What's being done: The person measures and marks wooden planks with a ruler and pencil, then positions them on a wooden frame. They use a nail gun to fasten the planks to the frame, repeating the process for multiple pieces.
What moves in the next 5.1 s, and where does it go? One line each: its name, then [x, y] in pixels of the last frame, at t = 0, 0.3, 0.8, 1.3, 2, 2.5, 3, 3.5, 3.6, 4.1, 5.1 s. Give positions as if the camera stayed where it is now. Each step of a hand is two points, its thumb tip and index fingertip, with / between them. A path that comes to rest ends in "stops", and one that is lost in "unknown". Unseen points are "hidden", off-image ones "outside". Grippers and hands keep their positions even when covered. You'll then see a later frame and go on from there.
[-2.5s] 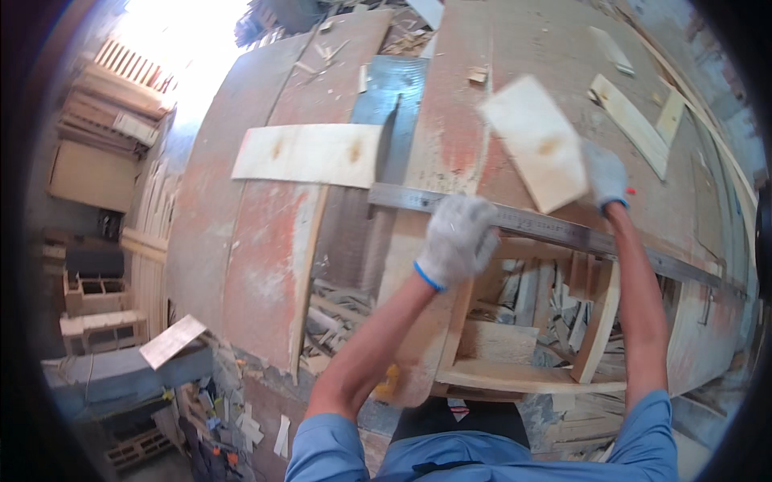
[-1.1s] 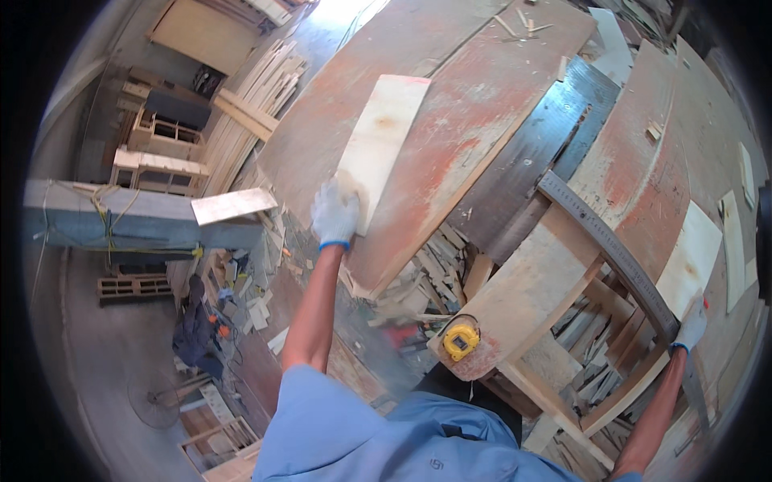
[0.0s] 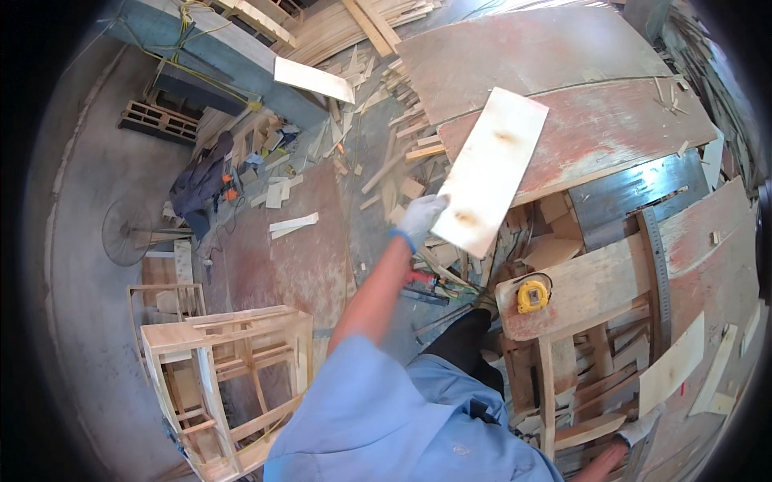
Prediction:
wide plywood panel with one brown knot: [672, 361] [661, 348] [489, 330] [386, 360] [398, 397] [384, 447] [379, 450] [329, 474] outside outside [208, 473]
long plywood offcut with two knots: [492, 169] [348, 125] [336, 154] [336, 154] [336, 154] [336, 154] [336, 154] [336, 154] [336, 154] [336, 154] hidden
left hand: [446, 198]/[449, 205] [343, 183]/[352, 179] [474, 342]/[481, 331] [375, 363]/[386, 357] [392, 404]/[399, 398] [384, 453]/[388, 448] [379, 455]/[385, 452] [329, 480]/[331, 474] outside outside outside/[208, 478]
right hand: [659, 406]/[654, 399] [653, 398]/[649, 385] [530, 368]/[521, 373] [678, 384]/[676, 387] [546, 389]/[555, 377] [517, 303]/[527, 289] [427, 392]/[435, 388] [330, 467]/[334, 465] [309, 475]/[313, 473] [220, 481]/[214, 478] outside/[202, 480]

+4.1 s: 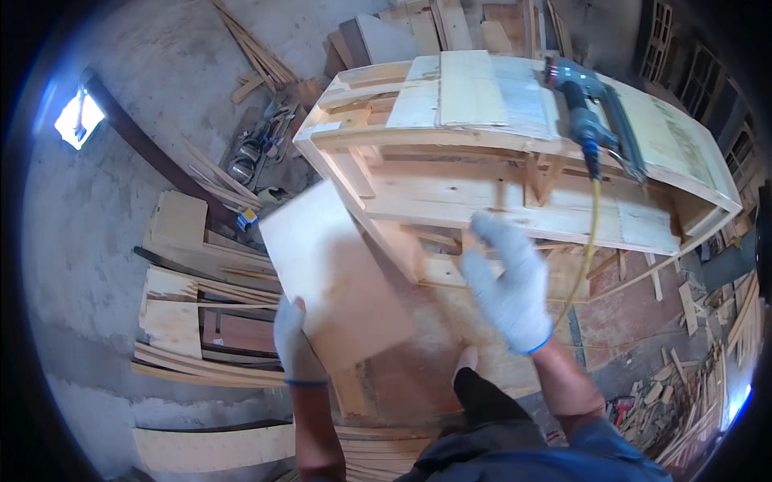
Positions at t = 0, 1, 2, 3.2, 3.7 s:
wide plywood panel with one brown knot: [334, 277] [355, 119] [360, 114] stops
left hand: [299, 300]/[309, 279] [315, 118]/[323, 108] [329, 98]/[340, 91] [350, 74]/[368, 71] [355, 74]/[372, 74]
right hand: [473, 260]/[479, 230] [351, 143]/[366, 116] [363, 138]/[376, 121] [356, 124]/[380, 120] [361, 127]/[379, 120]

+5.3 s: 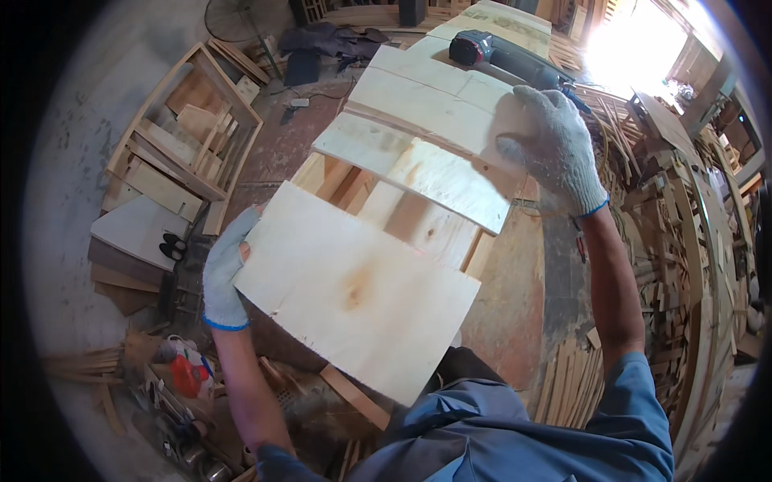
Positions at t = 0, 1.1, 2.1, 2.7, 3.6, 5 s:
wide plywood panel with one brown knot: [356, 289] [355, 293] [361, 296] [367, 293] [368, 250] [395, 236]
plain pale plywood panel: [434, 102] [456, 35] stops
narrow plywood plank with a small dark knot: hidden [417, 130] [409, 213] [471, 126] [473, 117] [473, 117]
left hand: [246, 245]/[257, 210] [244, 251]/[250, 219] [246, 246]/[259, 213] [248, 244]/[260, 211] [255, 244]/[269, 208] [269, 274]/[281, 229]
right hand: [506, 134]/[520, 96] [482, 202]/[488, 154] [520, 220]/[520, 234] [571, 152]/[562, 158] [470, 319]/[495, 268] [524, 320]/[560, 283]

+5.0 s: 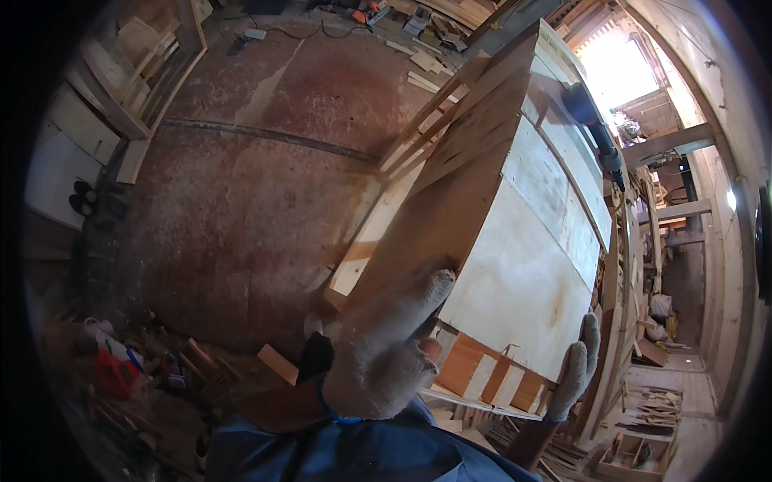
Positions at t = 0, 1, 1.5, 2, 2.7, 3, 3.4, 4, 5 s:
wide plywood panel with one brown knot: [521, 283] [525, 297] [586, 283] [546, 280] [524, 298] [529, 306] [510, 294] [514, 287] [520, 288]
left hand: [424, 344]/[436, 279] [437, 336]/[458, 273] [481, 188]/[458, 130] [495, 170]/[487, 129] [416, 195]/[420, 162] [431, 209]/[442, 171] [400, 205]/[407, 164] [448, 208]/[471, 188] [446, 235]/[466, 215]
right hand: [579, 345]/[591, 318] [599, 353]/[591, 324] [627, 367]/[609, 341] [562, 352]/[574, 329] [538, 400]/[558, 375] [538, 389]/[564, 365] [537, 383]/[559, 351] [560, 375]/[575, 350] [562, 381]/[577, 359]

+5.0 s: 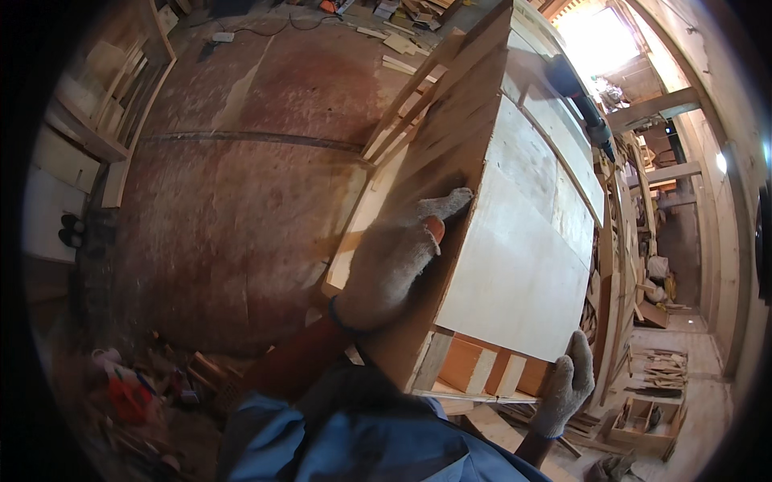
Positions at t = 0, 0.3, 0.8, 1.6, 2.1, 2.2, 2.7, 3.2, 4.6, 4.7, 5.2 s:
wide plywood panel with one brown knot: [516, 271] [502, 271] [519, 300] [573, 288] [594, 241] [594, 236] [604, 216] [607, 215] [611, 181] stops
left hand: [436, 229]/[454, 204] [401, 239]/[411, 190] [337, 356]/[279, 220] [581, 275]/[570, 266] [600, 238]/[598, 239] [600, 231]/[597, 233] [609, 210]/[603, 212] [574, 165]/[577, 173] [614, 175]/[611, 179] stops
right hand: [567, 359]/[580, 334] [554, 360]/[570, 329] [551, 382]/[567, 343] [569, 316]/[563, 313] [594, 276]/[589, 271] [595, 270]/[591, 265] [605, 239]/[601, 238] [618, 230]/[613, 230] [615, 196]/[610, 196] stops

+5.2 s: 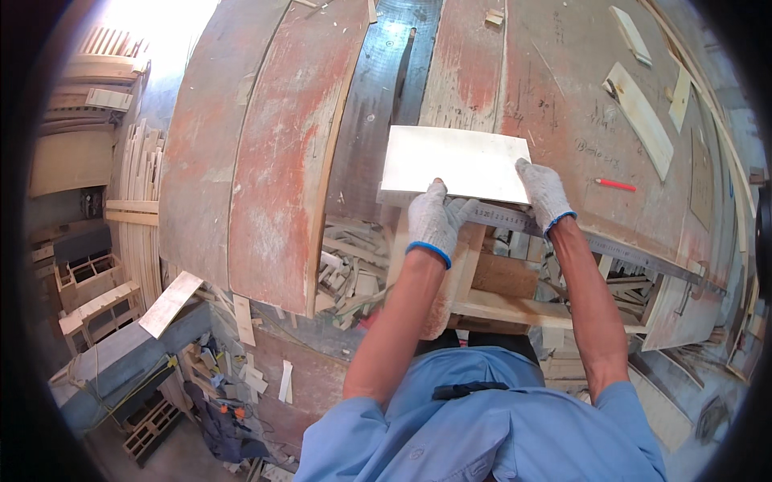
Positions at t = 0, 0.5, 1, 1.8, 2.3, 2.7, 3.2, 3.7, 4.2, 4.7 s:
wide plywood panel with one brown knot: [455, 163] [455, 161] [455, 162] [455, 155] [455, 148] [457, 142] [459, 134] [459, 132] [461, 123] [463, 111]
left hand: [438, 180]/[449, 178] [434, 180]/[446, 181] [433, 179]/[444, 180] [431, 170]/[443, 171] [436, 166]/[445, 161] [440, 160]/[451, 152] [447, 159]/[459, 155] [441, 158]/[454, 154] [446, 149]/[454, 145] [440, 130]/[449, 128]
right hand: [520, 159]/[515, 179] [520, 159]/[516, 180] [519, 160]/[516, 181] [518, 156]/[512, 174] [518, 153]/[511, 171] [518, 150]/[512, 169] [518, 141]/[513, 158] [517, 136]/[514, 152] [519, 130]/[513, 145] [517, 114]/[514, 130]

